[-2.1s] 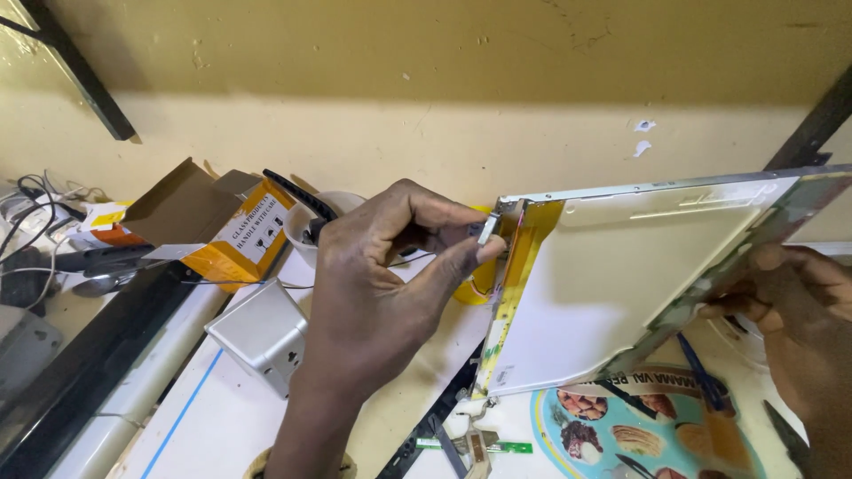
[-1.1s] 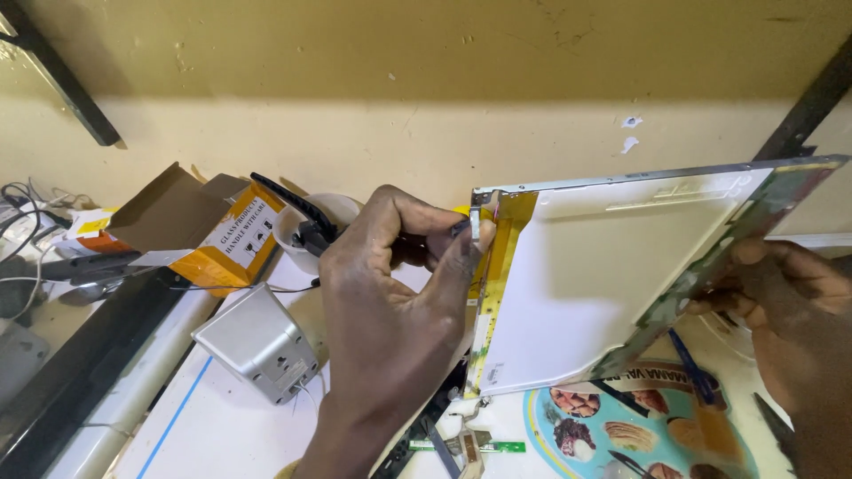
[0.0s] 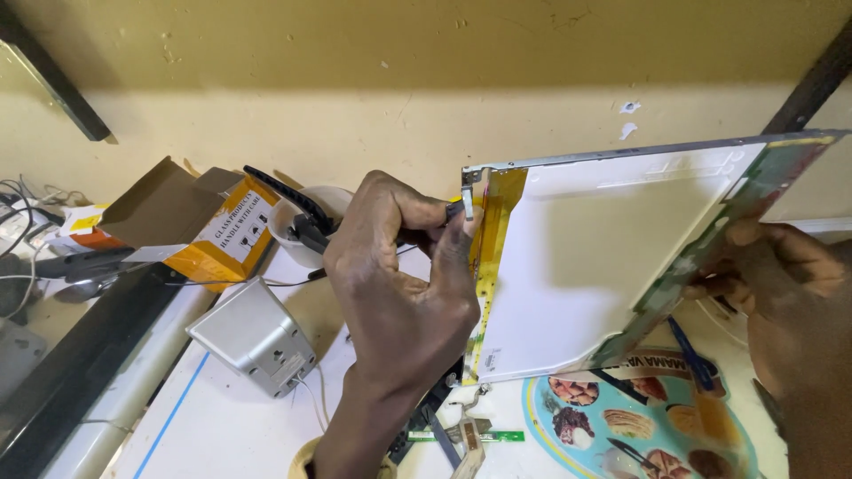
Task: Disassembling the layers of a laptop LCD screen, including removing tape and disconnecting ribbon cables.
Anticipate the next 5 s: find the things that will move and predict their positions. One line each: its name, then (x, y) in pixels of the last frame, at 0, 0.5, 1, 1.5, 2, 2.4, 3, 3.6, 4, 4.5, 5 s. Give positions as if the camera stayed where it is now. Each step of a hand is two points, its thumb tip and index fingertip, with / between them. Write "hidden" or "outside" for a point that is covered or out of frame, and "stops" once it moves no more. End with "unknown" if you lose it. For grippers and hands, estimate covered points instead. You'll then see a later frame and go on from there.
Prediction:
laptop LCD panel: (610, 259) (609, 258) (612, 259) (638, 247) stops
left hand: (461, 205)/(445, 236) (464, 202)/(444, 191) (459, 211)/(449, 193) (506, 240)/(506, 206) (532, 245)/(516, 221) (529, 239)/(527, 231) (524, 238)/(522, 249) (531, 241)/(526, 246) (531, 241)/(536, 235) stops
right hand: (744, 234)/(726, 238) (698, 251)/(717, 244) (691, 255)/(706, 244) (748, 235)/(752, 244) (751, 240)/(758, 234) (755, 232)/(756, 238) stops

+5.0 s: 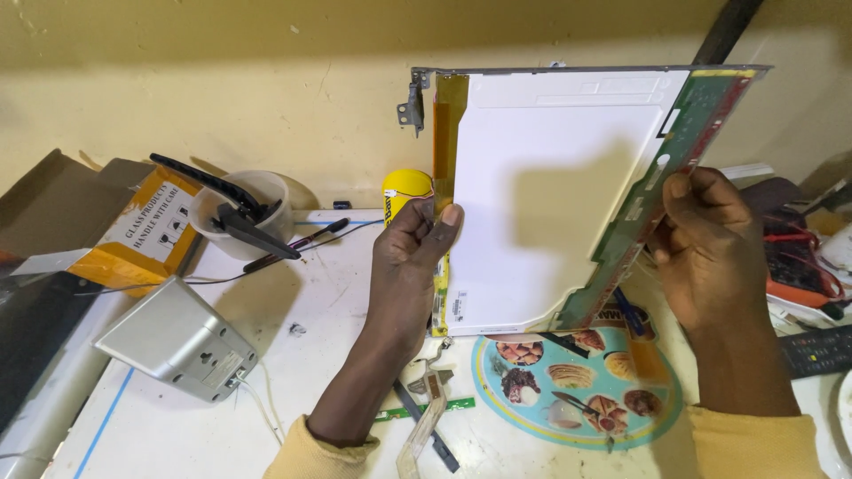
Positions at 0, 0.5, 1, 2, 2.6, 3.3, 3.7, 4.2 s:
laptop LCD panel: (559, 201) (558, 200) (558, 201) (507, 254) (486, 258) (421, 214) (442, 224) (420, 214)
metal tweezers: (578, 404) (578, 404) (578, 404) hidden hidden (567, 416) (578, 378) (573, 329)
left hand: (455, 211)/(458, 208) (454, 210)/(457, 212) (456, 211)/(461, 211) (422, 200)/(382, 249) (393, 214)/(409, 210) (340, 181)/(343, 235) (348, 175)/(374, 185) (330, 189)/(353, 192)
right hand: (668, 187)/(675, 190) (669, 186)/(676, 189) (667, 187)/(676, 193) (609, 210)/(608, 207) (634, 197)/(607, 205) (579, 419)/(579, 424) (587, 380)/(594, 384) (598, 334)/(589, 325)

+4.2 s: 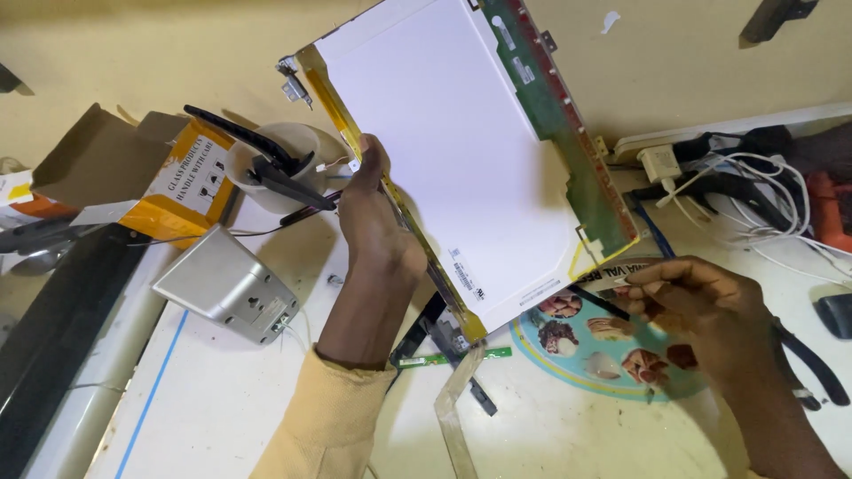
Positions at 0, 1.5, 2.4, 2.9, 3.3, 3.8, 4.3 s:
laptop LCD panel: (463, 160) (482, 153) (565, 237) (605, 241) (574, 269) (552, 302) (577, 309)
metal tweezers: (620, 281) (554, 320) hidden hidden hidden hidden (517, 343)
left hand: (370, 133)/(393, 138) (383, 158)/(405, 164) (485, 169)/(492, 171) (519, 209)/(485, 200) (479, 207)/(461, 227) (486, 232)/(454, 251) (489, 243)/(495, 243)
right hand: (646, 287)/(636, 279) (557, 325)/(559, 321) (636, 287)/(628, 278) (669, 280)/(661, 266) (614, 297)/(618, 304) (581, 363)/(576, 321) (520, 427)/(506, 358)

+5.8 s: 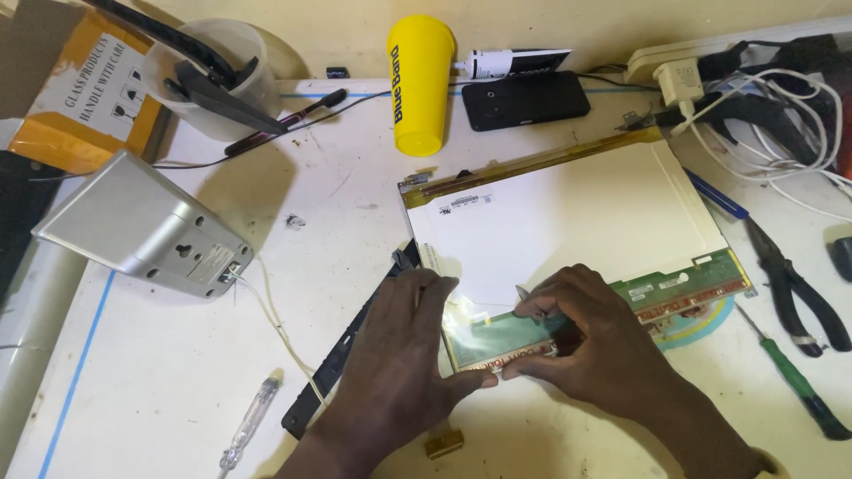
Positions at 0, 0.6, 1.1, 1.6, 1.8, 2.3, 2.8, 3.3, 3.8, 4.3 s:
laptop LCD panel: (566, 246) (568, 247) (561, 254) (560, 252) (562, 247) (571, 236) (574, 236) (568, 234) (576, 229) (543, 249)
metal tweezers: (524, 294) (523, 293) (593, 262) (652, 256) (649, 265) (640, 286) (641, 284) (664, 261) (753, 242) (740, 244)
left hand: (494, 382)/(453, 279) (476, 374)/(432, 325) (475, 367)/(439, 311) (471, 350)/(443, 301) (471, 332)/(447, 292) (547, 337)/(544, 310) (533, 344)/(504, 290) (531, 344)/(500, 292) (556, 344)/(557, 276) (605, 333)/(591, 257)
right hand: (503, 377)/(520, 312) (504, 378)/(519, 307) (600, 331)/(590, 279) (652, 322)/(647, 272) (645, 314)/(645, 278) (636, 310)/(645, 310) (635, 310)/(642, 305) (672, 287)/(664, 275) (775, 255)/(758, 241) (750, 260)/(747, 251)

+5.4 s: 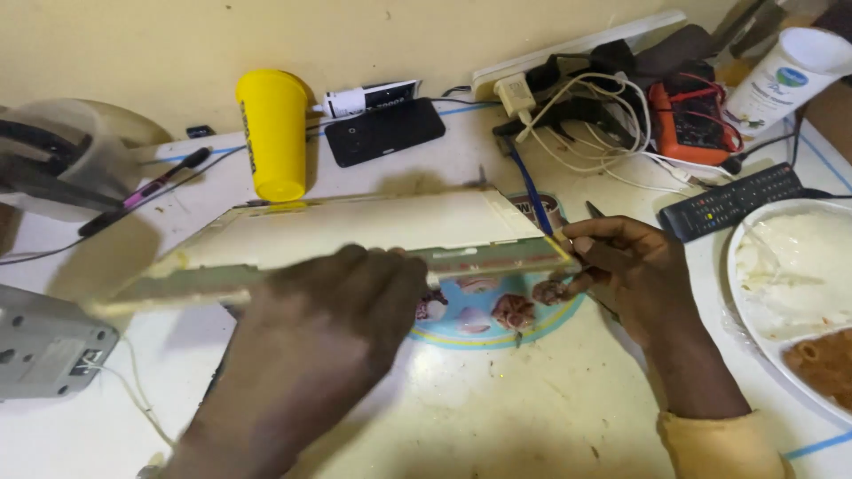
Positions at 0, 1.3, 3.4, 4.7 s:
laptop LCD panel: (353, 246) (362, 183) (209, 232) (209, 232)
orange cardboard box: outside outside outside (359, 261)
metal tweezers: (566, 242) (529, 255) hidden hidden
left hand: (411, 280)/(407, 288) (292, 201)/(302, 208) outside (297, 356)/(326, 325)
right hand: (575, 245)/(570, 234) (539, 260)/(531, 253) (557, 258)/(543, 246) (374, 314)/(331, 274)

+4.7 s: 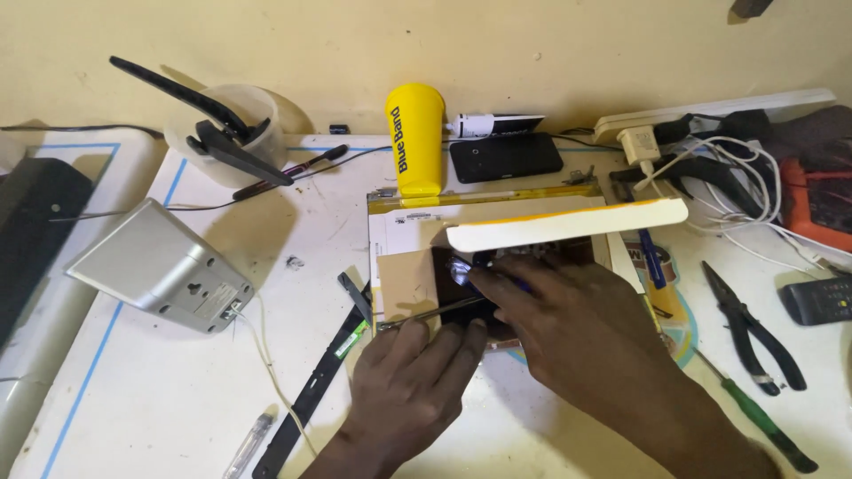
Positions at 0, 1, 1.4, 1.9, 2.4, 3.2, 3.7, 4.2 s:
orange cardboard box: (506, 273) (511, 279) (504, 267) (509, 275) (507, 276) (494, 274) (195, 110) hidden
metal tweezers: hidden (548, 257) (636, 238) (636, 262) (637, 272) (693, 343) (709, 364) (608, 362)
left hand: (449, 346)/(476, 323) (450, 349)/(476, 323) (452, 346)/(474, 322) (457, 346)/(477, 323) (461, 348)/(475, 325) (444, 350)/(468, 328) (184, 266)/(194, 256) unknown
right hand: (506, 324)/(479, 279) (527, 289)/(515, 291) (558, 259)/(526, 247) (559, 292)/(524, 257) (559, 272)/(530, 255) (533, 311)/(494, 278) (699, 383)/(715, 396) (628, 382)/(611, 352)

